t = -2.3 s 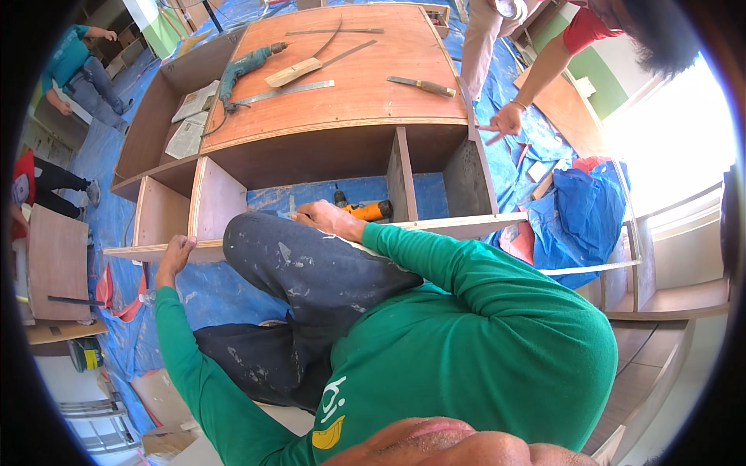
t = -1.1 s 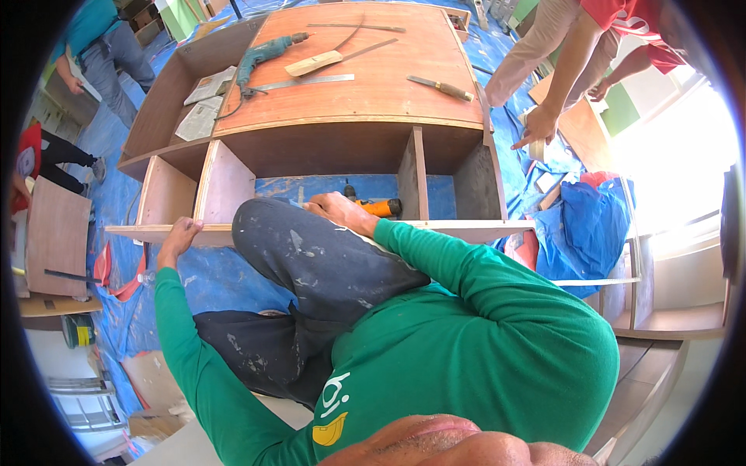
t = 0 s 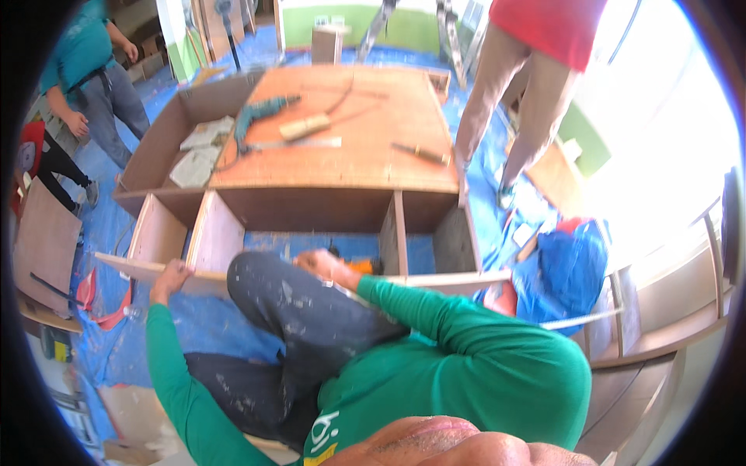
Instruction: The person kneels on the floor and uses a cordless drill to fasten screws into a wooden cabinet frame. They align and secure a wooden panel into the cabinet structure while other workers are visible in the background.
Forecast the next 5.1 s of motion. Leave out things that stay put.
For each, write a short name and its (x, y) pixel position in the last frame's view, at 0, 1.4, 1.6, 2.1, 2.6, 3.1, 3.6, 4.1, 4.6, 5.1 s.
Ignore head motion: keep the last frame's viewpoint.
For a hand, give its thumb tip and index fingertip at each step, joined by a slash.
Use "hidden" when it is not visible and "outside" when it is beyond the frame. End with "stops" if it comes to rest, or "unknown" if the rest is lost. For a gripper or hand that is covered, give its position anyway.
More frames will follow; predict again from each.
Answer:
right hand: (294, 263)/(299, 264) (301, 265)/(305, 267) (300, 264)/(304, 266) (300, 263)/(304, 267) (298, 263)/(301, 266) (298, 263)/(301, 267) (299, 261)/(304, 267) (298, 261)/(303, 268) (325, 223)/(316, 238) (380, 211)/(368, 225)

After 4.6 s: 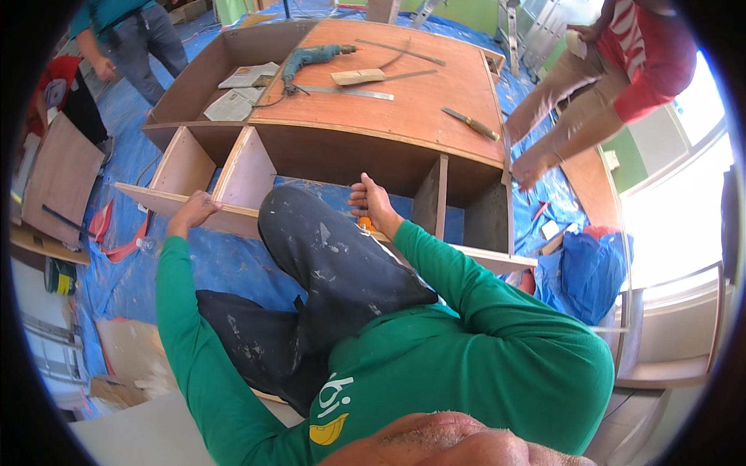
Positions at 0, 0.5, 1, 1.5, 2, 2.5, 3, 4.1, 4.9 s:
right hand: (365, 174)/(353, 189) (426, 170)/(409, 183) (533, 164)/(515, 170) (522, 162)/(505, 166) (515, 156)/(514, 170) (504, 157)/(504, 170) (513, 156)/(513, 176) stops

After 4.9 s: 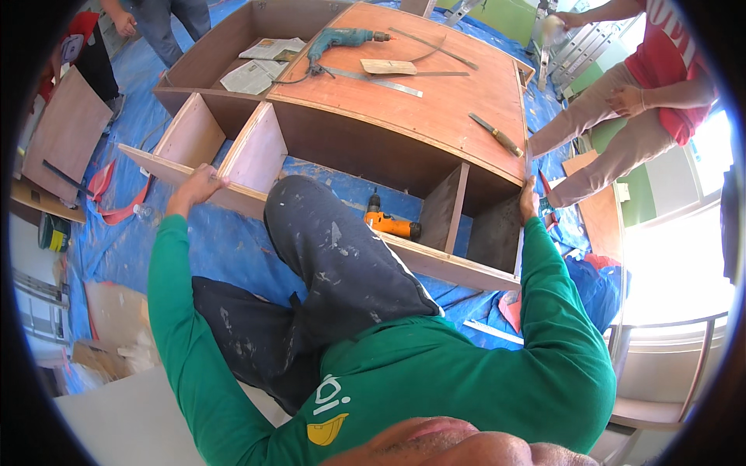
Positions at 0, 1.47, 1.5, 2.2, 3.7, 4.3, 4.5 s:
right hand: (533, 176)/(526, 194) (531, 176)/(529, 196) (531, 176)/(529, 196) (528, 175)/(534, 179) (240, 133)/(247, 122) (218, 243)/(202, 199) (210, 226)/(205, 193)

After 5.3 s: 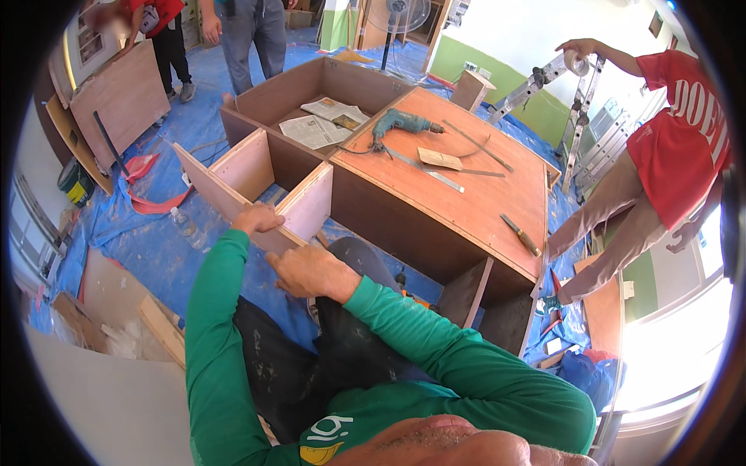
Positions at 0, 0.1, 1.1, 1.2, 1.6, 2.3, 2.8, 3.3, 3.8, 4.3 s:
right hand: (281, 286)/(284, 265) (281, 286)/(283, 265) (279, 286)/(278, 264) (280, 286)/(279, 264) (285, 289)/(283, 269) (282, 285)/(282, 266) (281, 286)/(283, 268) (280, 285)/(281, 266) (279, 283)/(280, 266) (267, 290)/(264, 272)

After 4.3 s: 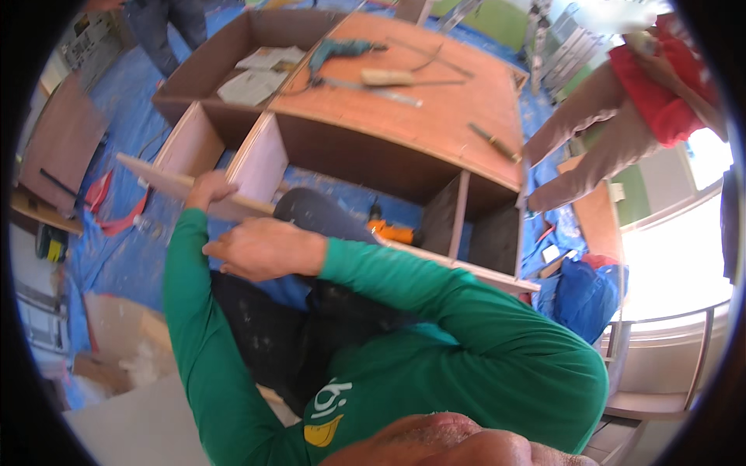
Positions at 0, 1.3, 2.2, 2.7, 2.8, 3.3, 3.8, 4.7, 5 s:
orange cordless drill: (388, 230) (350, 204) (325, 191) (328, 192) (332, 191) (446, 152) (467, 145) (482, 133) (466, 130)
left hand: (235, 187)/(221, 184) (256, 167)/(235, 161) (278, 135)/(256, 136) (277, 136)/(257, 136) (276, 136)/(257, 135) (272, 129)/(256, 120) (254, 153)/(240, 134) (260, 154)/(243, 137) (261, 158)/(246, 141)
right hand: (231, 271)/(225, 253) (342, 216)/(343, 207) (311, 187)/(310, 188) (314, 191)/(313, 191) (319, 194)/(318, 193) (424, 157)/(424, 152) (453, 153)/(454, 151) (464, 143)/(466, 141) (456, 140)/(458, 137)

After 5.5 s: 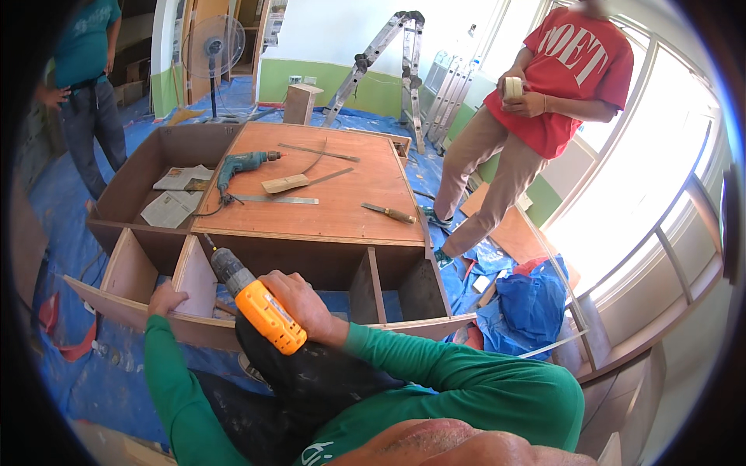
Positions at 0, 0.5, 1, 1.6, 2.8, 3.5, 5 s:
orange cordless drill: (261, 305) (269, 305) (219, 335) (227, 342) (270, 283) (264, 285) (260, 292)
left hand: (186, 298)/(172, 288) (185, 301)/(175, 293) (176, 298)/(173, 290) (185, 302)/(178, 294) (187, 301)/(175, 288) (197, 269)/(179, 266) (199, 255)/(182, 255)
right hand: (265, 310)/(258, 286) (270, 309)/(265, 285) (230, 320)/(219, 302) (233, 325)/(222, 310) (254, 291)/(250, 272) (254, 296)/(254, 295) (252, 303)/(251, 302)

